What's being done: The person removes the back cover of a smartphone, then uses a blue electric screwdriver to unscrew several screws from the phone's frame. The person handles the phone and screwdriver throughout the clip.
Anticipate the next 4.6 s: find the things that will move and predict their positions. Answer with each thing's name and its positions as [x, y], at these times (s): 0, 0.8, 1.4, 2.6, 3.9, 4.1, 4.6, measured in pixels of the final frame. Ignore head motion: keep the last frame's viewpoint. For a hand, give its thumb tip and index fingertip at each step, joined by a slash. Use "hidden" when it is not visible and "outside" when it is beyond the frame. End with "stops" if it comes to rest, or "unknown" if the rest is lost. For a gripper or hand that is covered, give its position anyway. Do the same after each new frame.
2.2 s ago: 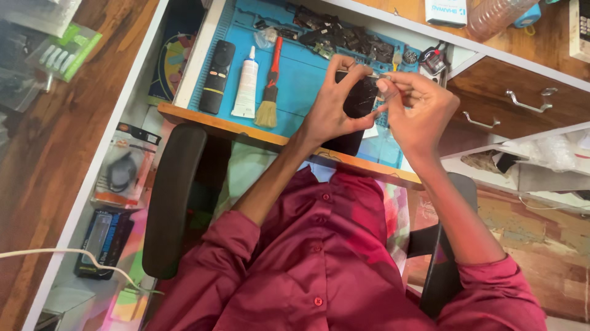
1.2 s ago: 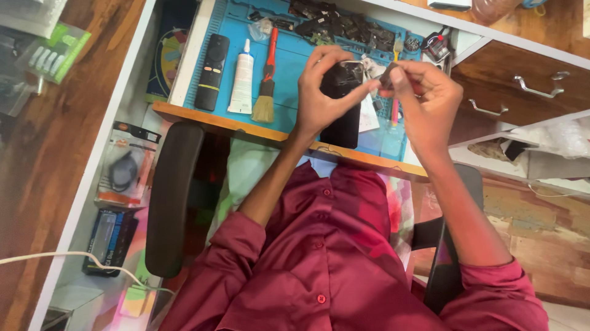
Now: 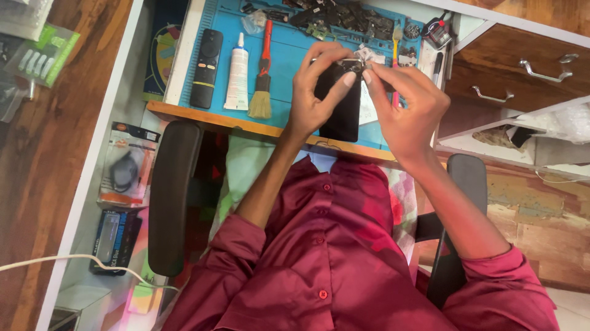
black smartphone: [340, 100] [342, 102] [345, 102] [354, 105] [358, 103] [359, 103] [354, 102]
small dark pry tool: [364, 66] [364, 78] [370, 81] hidden hidden hidden [384, 81]
left hand: [351, 77]/[348, 58] [365, 105]/[354, 62] [368, 106]/[359, 66] [376, 109]/[371, 71] [380, 106]/[376, 74] [380, 106]/[376, 75] [380, 102]/[371, 65]
right hand: [369, 74]/[374, 64] [368, 81]/[375, 70] [371, 85]/[378, 75] [396, 87]/[387, 80] [378, 89]/[389, 86] [379, 91]/[390, 89] [387, 82]/[392, 71]

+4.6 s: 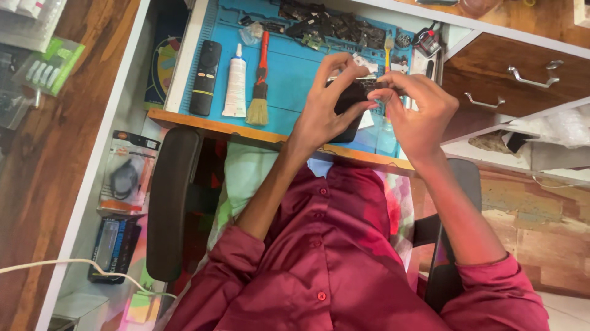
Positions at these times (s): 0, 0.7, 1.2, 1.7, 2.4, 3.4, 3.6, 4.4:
black smartphone: [350, 107] [350, 110] [352, 112] [350, 111] [340, 116] stops
small dark pry tool: [379, 85] [373, 82] [368, 84] [374, 84] [356, 99] [356, 105] [356, 105] [359, 112]
left hand: [375, 106]/[365, 71] [364, 85]/[370, 69] [352, 86]/[359, 84] [365, 89]/[362, 72] [328, 89]/[335, 85] [331, 93]/[349, 89] [332, 94]/[350, 89] [333, 95]/[344, 85]
right hand: [382, 87]/[386, 76] [380, 83]/[378, 68] [378, 88]/[382, 78] [389, 86]/[387, 76] [362, 101]/[361, 91] [362, 108]/[365, 97] [361, 111]/[364, 101] [368, 121]/[368, 118]

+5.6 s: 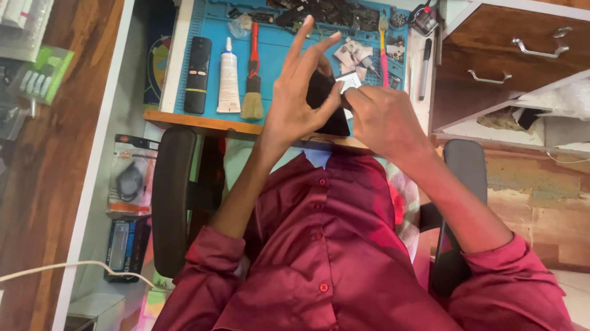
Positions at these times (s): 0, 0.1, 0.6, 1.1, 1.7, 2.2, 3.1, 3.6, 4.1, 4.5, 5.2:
black smartphone: [326, 100] [327, 99] [323, 95] [318, 91] [322, 95] [321, 89] [310, 95] [316, 90] [322, 90] stops
small dark pry tool: [345, 102] [346, 99] [343, 106] [339, 101] [341, 97] [343, 101] [335, 116] [331, 111] [335, 102] [340, 100] [336, 106]
left hand: [337, 83]/[336, 36] [340, 81]/[338, 33] [330, 77]/[331, 25] [329, 79]/[308, 23] [337, 61]/[331, 40] [332, 92]/[323, 33] [312, 87]/[305, 53] [309, 89]/[311, 41] [320, 87]/[314, 26] [329, 84]/[319, 23] [327, 86]/[315, 23]
right hand: [357, 103]/[355, 104] [357, 102]/[354, 103] [356, 110]/[353, 109] [351, 104]/[352, 105] [356, 99]/[346, 95] [354, 110]/[346, 105] [338, 133]/[337, 129] [341, 125]/[341, 123] [339, 116]/[335, 105] [343, 103]/[345, 107] [346, 112]/[348, 109]

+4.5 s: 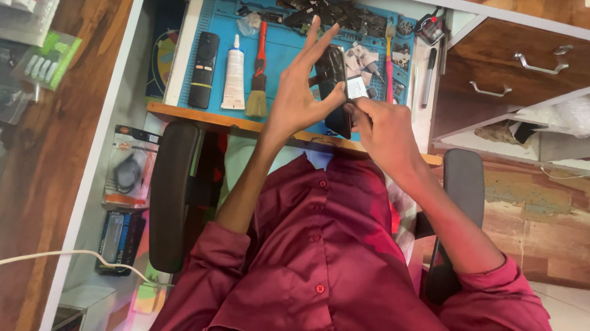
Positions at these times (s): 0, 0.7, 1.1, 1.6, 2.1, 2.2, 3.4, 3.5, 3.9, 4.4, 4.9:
small dark pry tool: [348, 105] [344, 111] [345, 114] hidden hidden hidden [366, 110] [366, 110] [344, 105] [339, 109] hidden
left hand: [339, 88]/[333, 28] [336, 90]/[330, 28] [347, 99]/[328, 29] [343, 103]/[317, 26] [347, 101]/[322, 36] [346, 98]/[322, 37] [332, 95]/[314, 33] [340, 99]/[328, 40] [337, 107]/[316, 32] [334, 110]/[316, 37] [340, 102]/[325, 32]
right hand: [351, 108]/[352, 112] [353, 117]/[355, 114] [352, 117]/[352, 115] [353, 119]/[346, 110] [350, 118]/[338, 109] [352, 120]/[339, 110] [363, 116]/[366, 112] [362, 116]/[365, 107] [347, 114]/[345, 104] [341, 116]/[338, 108] [345, 122]/[342, 113]

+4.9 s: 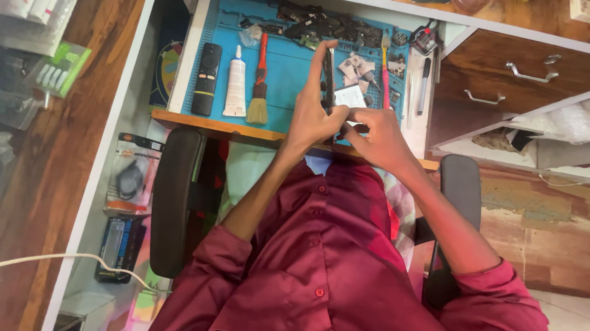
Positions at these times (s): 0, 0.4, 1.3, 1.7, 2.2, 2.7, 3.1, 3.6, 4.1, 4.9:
black smartphone: [330, 94] [324, 94] [326, 95] [334, 96] [334, 97] [332, 98] [334, 97] [346, 86] [345, 92] [364, 86]
left hand: [339, 107]/[324, 39] [326, 111]/[321, 40] [328, 113]/[318, 39] [334, 114]/[332, 51] [332, 113]/[326, 56] [335, 124]/[322, 53] [333, 126]/[322, 51] [340, 111]/[336, 39] [336, 102]/[347, 32] [354, 110]/[357, 51]
right hand: [344, 126]/[341, 117] [332, 123]/[338, 79] [331, 124]/[333, 84] [334, 123]/[339, 89] [336, 130]/[335, 102] [333, 138]/[336, 83] [334, 143]/[339, 81] [337, 127]/[346, 79] [339, 124]/[353, 74] [351, 114]/[361, 75]

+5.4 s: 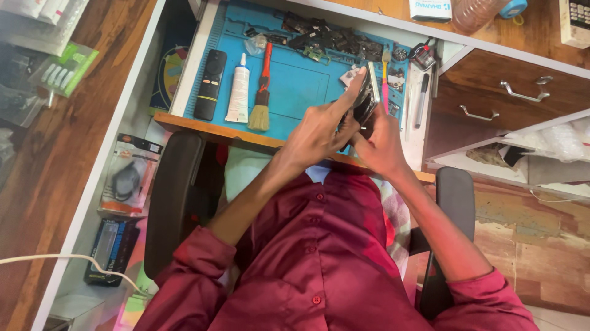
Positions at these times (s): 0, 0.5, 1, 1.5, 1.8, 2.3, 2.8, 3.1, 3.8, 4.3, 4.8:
black smartphone: [365, 101] [361, 98] [348, 103] [349, 109] [351, 110] [354, 117] [359, 111] [358, 113] [359, 109] [368, 108] [349, 97]
left hand: [352, 121]/[359, 69] [350, 119]/[352, 68] [343, 113]/[343, 97] [344, 124]/[359, 83] [342, 128]/[350, 106] [338, 130]/[350, 102] [351, 117]/[355, 77] [352, 117]/[359, 87] [339, 119]/[351, 81] [338, 121]/[352, 84] [347, 101]/[333, 56]
right hand: [349, 126]/[356, 110] [344, 126]/[353, 97] [341, 137]/[360, 84] [342, 142]/[357, 79] [342, 142]/[355, 82] [350, 139]/[350, 90] [342, 125]/[363, 79] [350, 124]/[368, 81] [361, 122]/[363, 80] [367, 111]/[360, 82] [352, 106]/[386, 85]

